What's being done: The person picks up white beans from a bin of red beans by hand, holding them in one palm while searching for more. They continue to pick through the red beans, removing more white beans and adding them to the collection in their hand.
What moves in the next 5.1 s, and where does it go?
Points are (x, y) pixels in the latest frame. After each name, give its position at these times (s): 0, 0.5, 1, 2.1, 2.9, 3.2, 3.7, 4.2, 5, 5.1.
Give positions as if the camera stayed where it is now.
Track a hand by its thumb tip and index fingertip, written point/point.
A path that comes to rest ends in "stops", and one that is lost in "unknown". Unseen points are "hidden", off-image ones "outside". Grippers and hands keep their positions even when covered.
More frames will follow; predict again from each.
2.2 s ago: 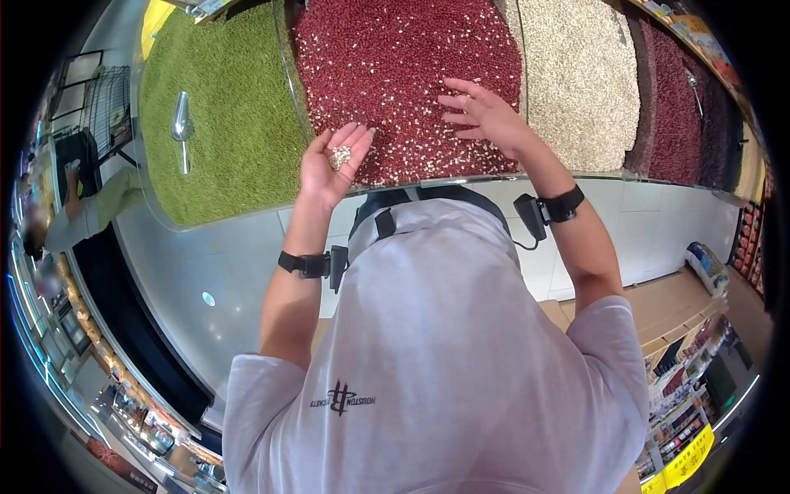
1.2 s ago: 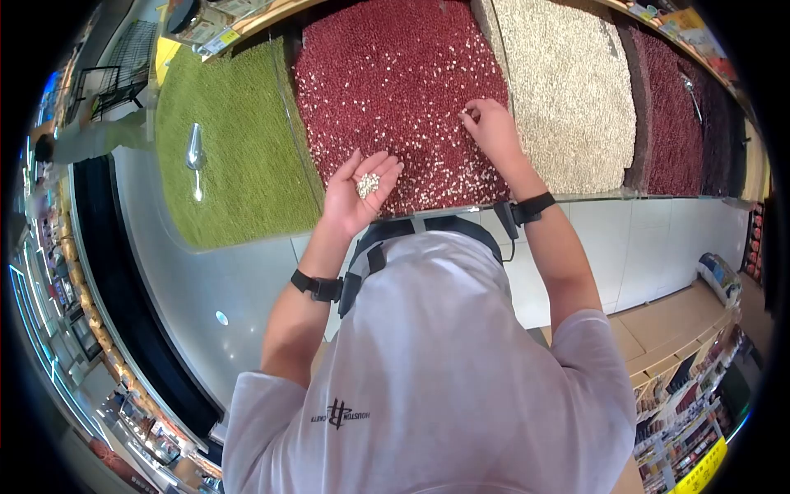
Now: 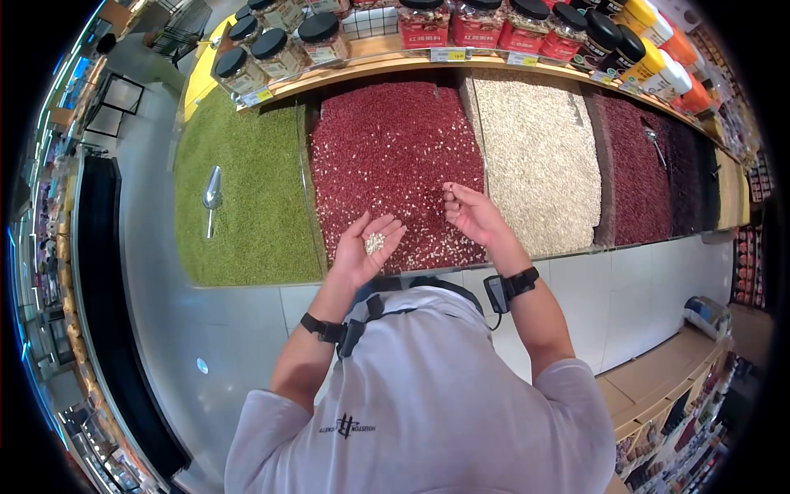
handful of white beans: (374, 242) (360, 240) (351, 229) (360, 238) (391, 244) (383, 247) (361, 253) (367, 245) (376, 232) (379, 231)
left hand: (365, 210)/(389, 214) (360, 209)/(386, 218) (349, 198)/(374, 207) (352, 213)/(373, 213) (388, 214)/(412, 222) (378, 219)/(400, 229) (354, 229)/(362, 232) (343, 218)/(357, 215) (369, 207)/(385, 201) (374, 206)/(390, 200)
right hand: (455, 182)/(443, 182) (392, 224)/(387, 216) (415, 200)/(412, 194) (454, 192)/(455, 187) (411, 227)/(407, 218) (462, 191)/(460, 186) (374, 241)/(377, 240) (356, 254)/(359, 252) (466, 215)/(463, 215) (471, 218)/(469, 218)

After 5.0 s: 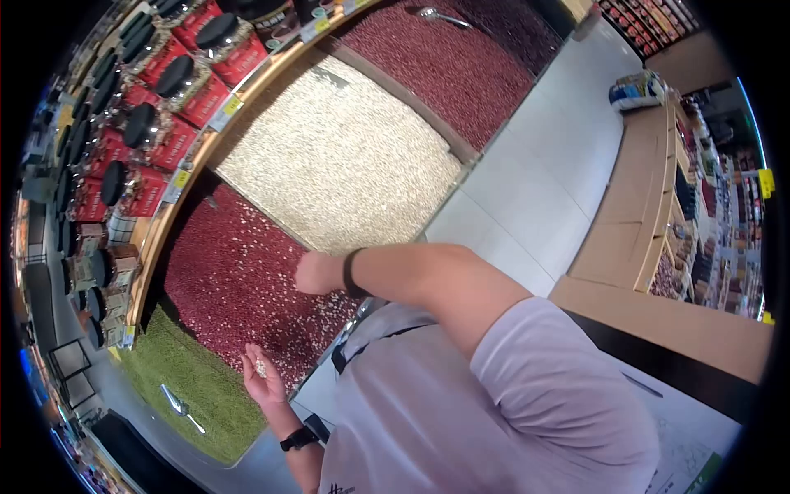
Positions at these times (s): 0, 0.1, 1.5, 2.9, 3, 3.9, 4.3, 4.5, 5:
handful of white beans: (260, 368) (261, 366) (290, 357) hidden hidden (290, 365) (286, 365) (285, 370) (273, 385)
left hand: (240, 355)/(244, 342) (241, 354)/(245, 339) (279, 352)/(278, 335) (297, 295)/(306, 296) (295, 302)/(304, 302) (271, 348)/(279, 362) (267, 351)/(276, 356) (266, 356)/(275, 362) (255, 372)/(264, 377)
right hand: (312, 281)/(312, 280) (316, 280)/(318, 279) (308, 288)/(304, 282) (312, 281)/(313, 279) (311, 280)/(312, 279) (305, 282)/(301, 279) (289, 289)/(284, 285) (266, 299)/(262, 295) (256, 313)/(252, 308)

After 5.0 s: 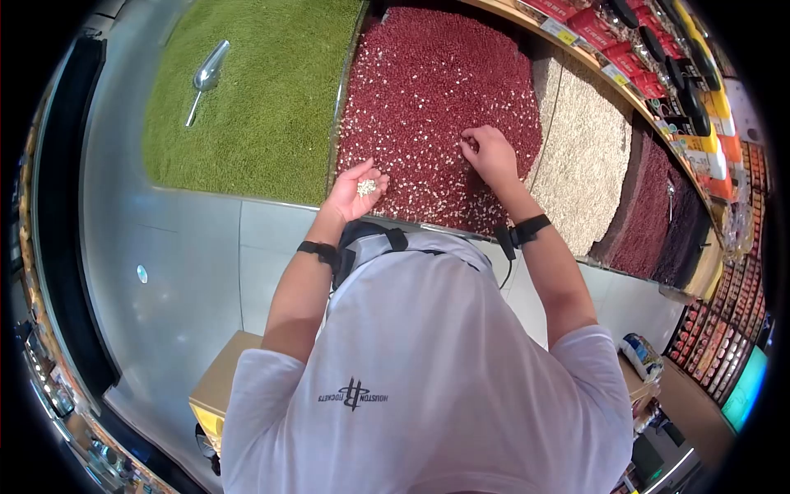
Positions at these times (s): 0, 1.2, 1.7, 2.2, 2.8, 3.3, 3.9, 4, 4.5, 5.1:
left hand: (368, 157)/(374, 172) (373, 157)/(392, 169) (366, 156)/(392, 172) (364, 154)/(389, 171) (365, 154)/(387, 172) (370, 155)/(391, 170) (369, 160)/(391, 165) (371, 161)/(393, 171) (370, 161)/(391, 169) (380, 170)/(394, 184)
right hand: (466, 141)/(468, 134) (388, 166)/(386, 158) (375, 150)/(375, 144) (386, 147)/(388, 143) (385, 151)/(384, 146) (398, 140)/(396, 135) (373, 163)/(372, 156) (372, 144)/(373, 141) (339, 134)/(341, 115) (372, 144)/(370, 141)

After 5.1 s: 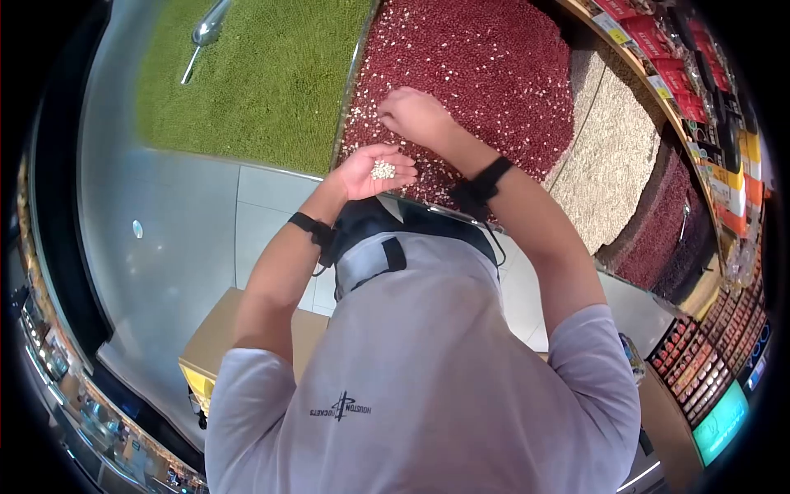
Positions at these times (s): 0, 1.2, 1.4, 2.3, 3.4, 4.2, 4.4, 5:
left hand: (393, 144)/(408, 160) (370, 135)/(392, 137) (371, 136)/(395, 140) (375, 134)/(392, 141) (374, 135)/(392, 141) (376, 135)/(399, 145) (375, 135)/(395, 145) (374, 134)/(393, 143)
right hand: (388, 114)/(385, 110) (420, 156)/(423, 151) (421, 155)/(423, 150) (423, 164)/(425, 157) (450, 130)/(444, 133) (414, 141)/(410, 134) (420, 160)/(420, 153) (420, 162)/(425, 160)

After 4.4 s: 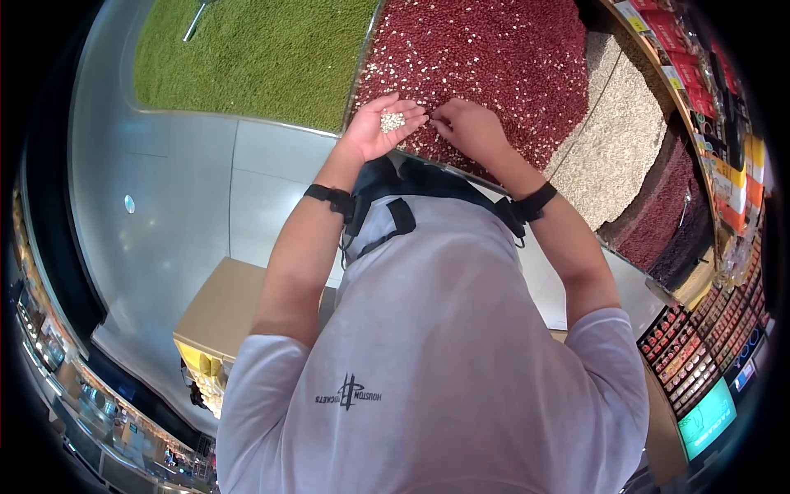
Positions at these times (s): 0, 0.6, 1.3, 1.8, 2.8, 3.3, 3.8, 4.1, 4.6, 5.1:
right hand: (439, 118)/(440, 111) (437, 122)/(441, 119) (486, 93)/(478, 102) (509, 90)/(499, 92) (416, 109)/(413, 102) (471, 88)/(471, 79) (481, 61)/(485, 54) (479, 58)/(483, 51) (478, 58)/(480, 55) (450, 86)/(444, 82)

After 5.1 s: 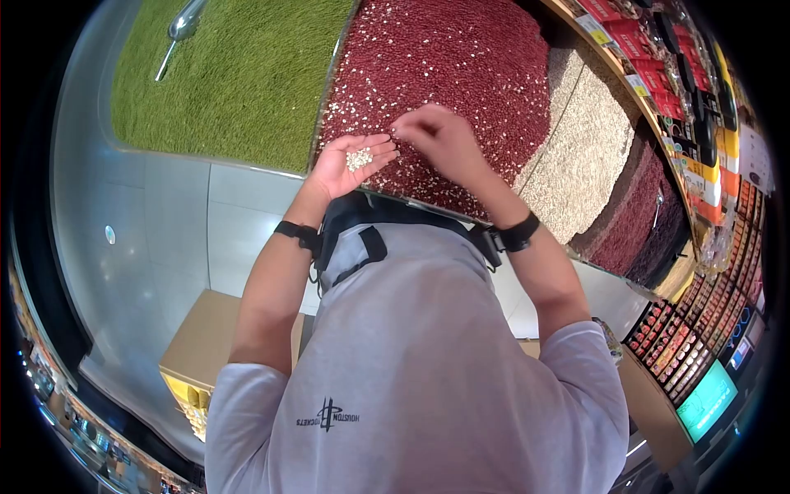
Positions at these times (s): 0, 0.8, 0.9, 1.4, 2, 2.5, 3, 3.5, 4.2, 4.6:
right hand: (405, 128)/(400, 124) (428, 101)/(430, 95) (429, 100)/(431, 95) (455, 90)/(447, 100) (453, 102)/(457, 100) (433, 99)/(434, 91) (436, 106)/(437, 102) (440, 110)/(437, 101) (425, 109)/(424, 101) (457, 98)/(443, 94)

